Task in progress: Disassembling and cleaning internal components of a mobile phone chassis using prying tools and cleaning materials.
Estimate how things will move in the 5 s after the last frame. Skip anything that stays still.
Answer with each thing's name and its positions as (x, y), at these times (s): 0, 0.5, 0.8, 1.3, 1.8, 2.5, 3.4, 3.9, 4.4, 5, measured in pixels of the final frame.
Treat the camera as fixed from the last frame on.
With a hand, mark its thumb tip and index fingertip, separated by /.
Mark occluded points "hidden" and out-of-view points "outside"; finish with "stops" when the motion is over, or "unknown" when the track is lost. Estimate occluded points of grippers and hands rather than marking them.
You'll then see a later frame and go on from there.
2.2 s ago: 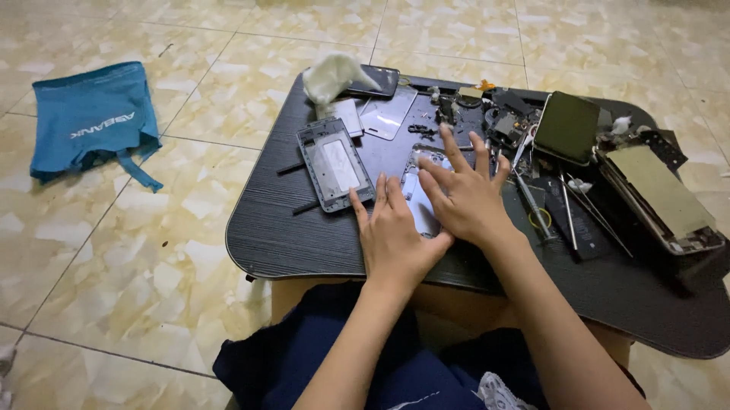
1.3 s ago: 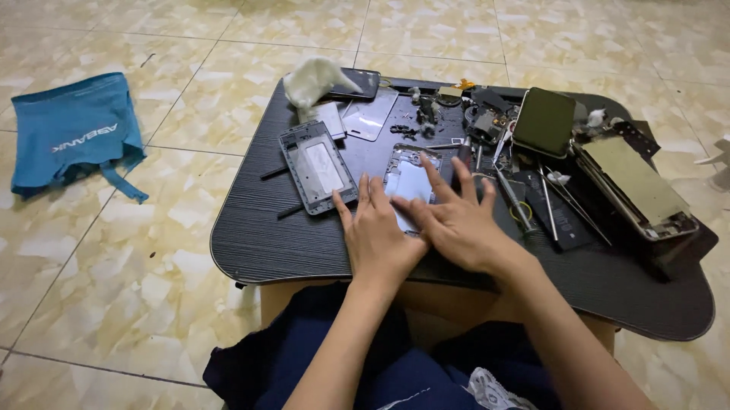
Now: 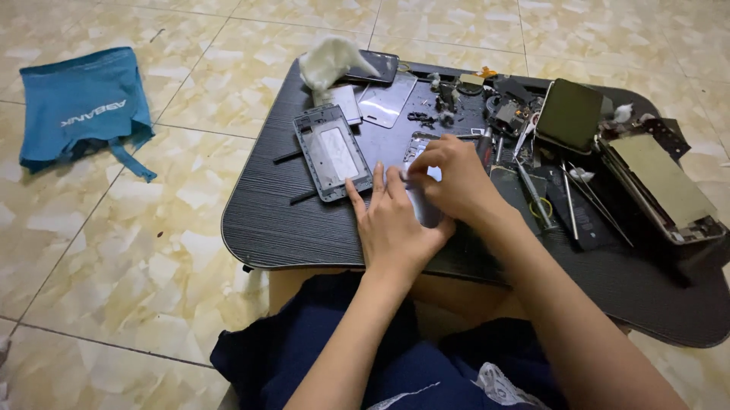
small white cotton wad: (406, 175) (409, 165) (409, 175) (420, 173) (418, 187) (415, 180) (431, 172) (433, 159) (436, 152) (439, 167)
left hand: (447, 218)/(396, 170) (449, 219)/(398, 169) (451, 219)/(399, 170) (443, 209)/(397, 172) (426, 217)/(397, 170) (447, 217)/(399, 172) (453, 217)/(408, 162) (433, 217)/(396, 167) (443, 219)/(394, 169) (447, 210)/(395, 171)
right hand: (413, 180)/(411, 177) (419, 171)/(417, 169) (425, 175)/(418, 178) (434, 196)/(421, 182) (435, 215)/(420, 184) (433, 189)/(419, 180) (450, 186)/(443, 159) (422, 188)/(446, 137) (426, 161)/(449, 124) (452, 163)/(450, 160)

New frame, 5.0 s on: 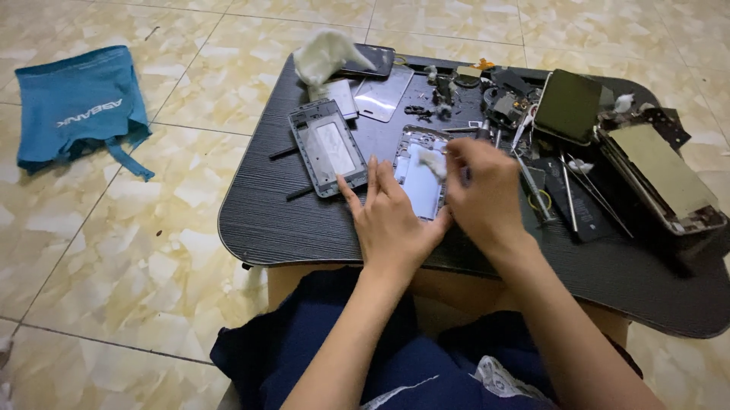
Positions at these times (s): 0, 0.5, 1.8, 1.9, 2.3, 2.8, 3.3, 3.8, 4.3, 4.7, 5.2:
small white cotton wad: (433, 162) (436, 147) (434, 141) (433, 140) (434, 140) (443, 138) (438, 138) (441, 140) (433, 148) (420, 157) (439, 162)
left hand: (442, 204)/(389, 166) (446, 204)/(390, 168) (435, 211)/(388, 169) (436, 213)/(389, 169) (431, 207)/(387, 169) (423, 211)/(387, 170) (424, 211)/(385, 170) (422, 213)/(386, 170) (422, 215)/(386, 168) (425, 208)/(384, 170) (425, 207)/(389, 171)
right hand: (446, 157)/(444, 154) (428, 164)/(434, 154) (411, 160)/(437, 148) (412, 159)/(438, 148) (414, 162)/(437, 148) (421, 161)/(450, 152) (411, 164)/(444, 148) (410, 164)/(445, 151) (416, 165)/(433, 158) (413, 172)/(422, 176) (418, 174)/(439, 176)

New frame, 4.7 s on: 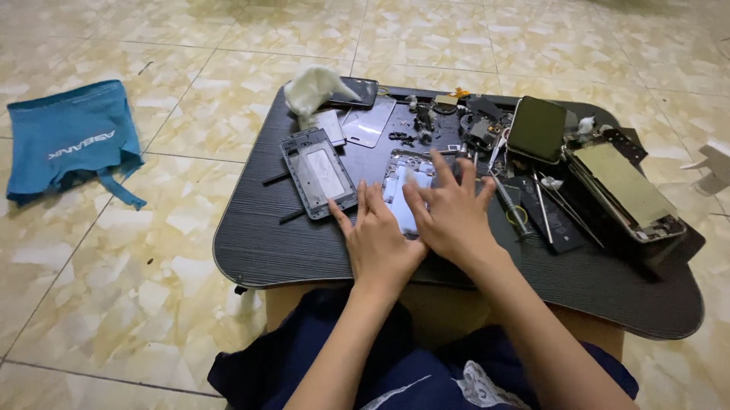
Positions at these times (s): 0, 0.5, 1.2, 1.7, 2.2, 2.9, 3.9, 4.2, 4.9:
small white cotton wad: (411, 175) (429, 179) (409, 182) (413, 192) (415, 204) (419, 222) (407, 192) (426, 187) (394, 176)
left hand: (417, 223)/(377, 189) (417, 222)/(383, 190) (440, 225)/(386, 189) (437, 225)/(387, 187) (413, 220)/(382, 185) (428, 223)/(381, 183) (440, 218)/(383, 185) (438, 224)/(382, 185) (431, 224)/(380, 186)
right hand: (405, 189)/(413, 193) (409, 191)/(430, 193) (417, 191)/(421, 213) (425, 198)/(435, 223) (405, 214)/(405, 234) (445, 203)/(430, 227) (425, 199)/(418, 221) (439, 193)/(429, 203) (404, 192)/(395, 188)

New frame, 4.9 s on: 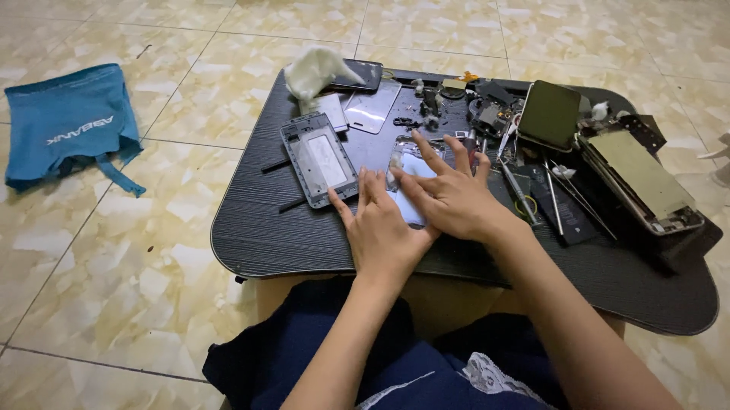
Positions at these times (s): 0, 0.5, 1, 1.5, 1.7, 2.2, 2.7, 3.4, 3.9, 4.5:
light blue phone back cover: (412, 182) (411, 182) (416, 184) (419, 178) (416, 174) (400, 169) (395, 167) (422, 120) (418, 175) (408, 179)
small white cotton wad: (395, 165) (399, 178) (436, 184) (491, 166) (487, 170) (475, 174) (453, 189) (466, 186) (438, 194) (422, 186)
left hand: (433, 216)/(380, 176) (426, 206)/(381, 173) (438, 218)/(390, 167) (446, 202)/(392, 174) (442, 188)/(392, 177) (433, 181)/(374, 153) (422, 178)/(370, 166) (449, 139)/(402, 158) (375, 155)/(422, 163) (368, 160)/(426, 163)
right hand: (405, 182)/(395, 178) (412, 197)/(410, 192) (437, 196)/(435, 190) (503, 164)/(500, 163) (499, 167)/(500, 163) (490, 173)/(489, 169) (461, 185)/(464, 185) (475, 184)/(478, 185) (446, 191)/(444, 190) (402, 235)/(404, 199)

